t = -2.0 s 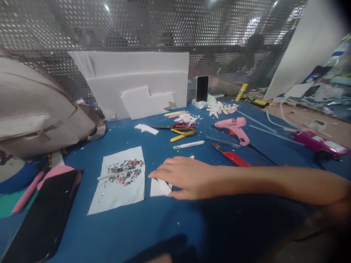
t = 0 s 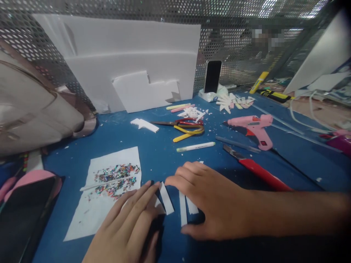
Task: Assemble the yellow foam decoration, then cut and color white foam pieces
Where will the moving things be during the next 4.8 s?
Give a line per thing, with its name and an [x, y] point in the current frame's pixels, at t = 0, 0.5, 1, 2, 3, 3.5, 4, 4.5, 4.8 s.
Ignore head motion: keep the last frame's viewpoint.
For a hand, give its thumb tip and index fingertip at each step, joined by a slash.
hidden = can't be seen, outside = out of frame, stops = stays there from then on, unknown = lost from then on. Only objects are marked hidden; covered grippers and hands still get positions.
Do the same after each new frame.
white pen with green tip: [196, 147] [196, 147] [196, 147] [196, 147] [196, 147] [196, 147] [194, 149] [190, 157] [190, 157]
white foam triangle: [157, 202] [159, 218] [157, 219] [163, 225] [164, 222] stops
narrow white foam strip: [183, 209] [172, 194] [176, 202] stops
wide white foam strip: [192, 205] [190, 198] [193, 204] [187, 197] stops
wide white foam strip: hidden hidden hidden [201, 197] [195, 192] stops
white foam fish tail: [199, 166] [199, 166] [199, 166] hidden [204, 181] stops
left hand: [150, 225]/[162, 210] [155, 229]/[165, 209] [155, 225]/[159, 214] [158, 231]/[169, 213] [159, 235]/[169, 214] [159, 236]/[169, 217] [157, 236]/[170, 217] [155, 240]/[172, 226] [155, 242]/[172, 233]
right hand: [183, 237]/[167, 185] [175, 220]/[159, 181] [177, 229]/[161, 191] [191, 219]/[172, 180] [213, 197]/[189, 169] [198, 145]/[191, 139] [197, 149]/[198, 150] [195, 122]/[190, 122] [180, 105]/[180, 101]

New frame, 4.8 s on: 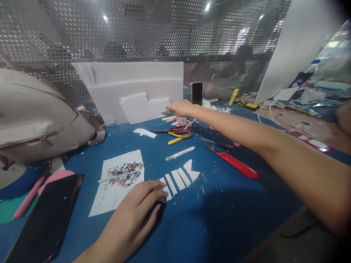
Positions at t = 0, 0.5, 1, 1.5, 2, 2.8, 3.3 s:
pink marker: [174, 120] [176, 119] [182, 108] [196, 138] [231, 130] [228, 155] [209, 159]
white foam fish tail: [191, 172] [191, 172] [191, 172] [191, 172] [191, 172] [191, 172] [193, 180]
left hand: [157, 205]/[168, 199] [154, 206]/[167, 202] [154, 205]/[169, 199] [155, 205]/[169, 199] [154, 205]/[170, 198] [157, 206]/[173, 198] [191, 237]/[202, 227]
right hand: [172, 116]/[172, 113] [168, 118]/[167, 114] [178, 102]/[181, 113] [185, 131]/[185, 138] [220, 132]/[228, 134] [218, 161]/[213, 166] [198, 170]/[193, 170]

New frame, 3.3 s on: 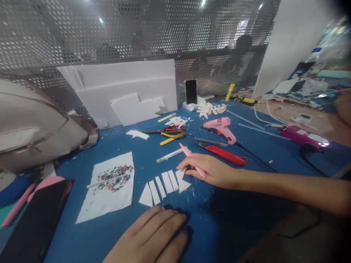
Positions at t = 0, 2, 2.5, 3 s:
pink marker: [193, 161] [200, 165] [188, 171] [188, 173]
white foam fish tail: [183, 182] [183, 174] stops
right hand: [186, 172]/[182, 172] [183, 169]/[188, 170] [178, 186]/[173, 170] [179, 183]/[172, 174]

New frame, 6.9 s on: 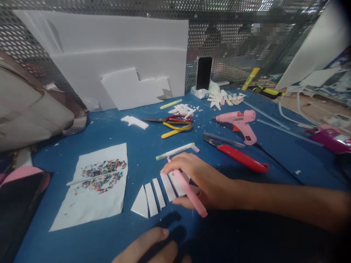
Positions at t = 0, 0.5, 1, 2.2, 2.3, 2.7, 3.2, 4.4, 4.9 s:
pink marker: [188, 188] [202, 181] [210, 177] [212, 177] [211, 177] [211, 177] [212, 177] [195, 180] [186, 185]
narrow white foam strip: [151, 199] [151, 199] [152, 202] [161, 215] [162, 215] [161, 209] [152, 194] stops
wide white foam strip: [178, 186] [176, 185] [178, 187] [178, 186] [178, 186] [178, 186] [178, 186] [177, 186] [171, 188]
right hand: [175, 204]/[166, 175] [179, 188]/[172, 170] [189, 177]/[179, 171] [189, 175]/[180, 173] [190, 175]/[180, 173] [189, 175]/[180, 172] [190, 176]/[180, 172] [185, 201]/[176, 175] [174, 204]/[168, 178]

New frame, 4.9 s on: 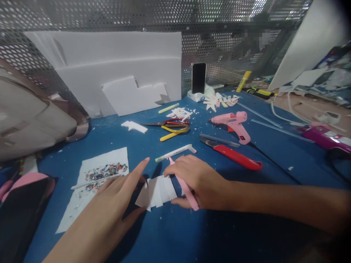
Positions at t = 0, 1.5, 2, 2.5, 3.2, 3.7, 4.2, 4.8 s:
pink marker: [184, 184] [204, 163] [205, 164] [205, 164] [203, 162] [206, 164] [208, 164] [205, 163]
right hand: [173, 202]/[167, 178] [187, 164]/[200, 169] [186, 164]/[200, 173] [186, 162]/[198, 172] [187, 160]/[199, 175] [188, 159]/[199, 176] [188, 156]/[201, 177] [188, 155]/[200, 176]

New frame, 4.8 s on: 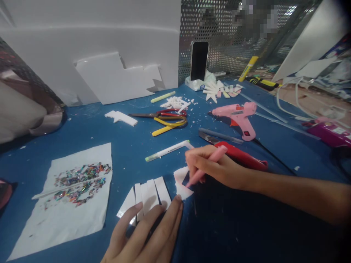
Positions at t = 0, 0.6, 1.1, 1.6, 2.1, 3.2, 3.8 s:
left hand: [167, 226]/[181, 208] [167, 227]/[181, 209] [167, 227]/[181, 210] [168, 227]/[181, 210] [169, 227]/[182, 211] [169, 224]/[181, 212] [172, 237]/[181, 211]
right hand: [186, 157]/[199, 182] [184, 162]/[198, 182] [183, 164]/[196, 182] [183, 166]/[196, 182] [183, 167]/[195, 182] stops

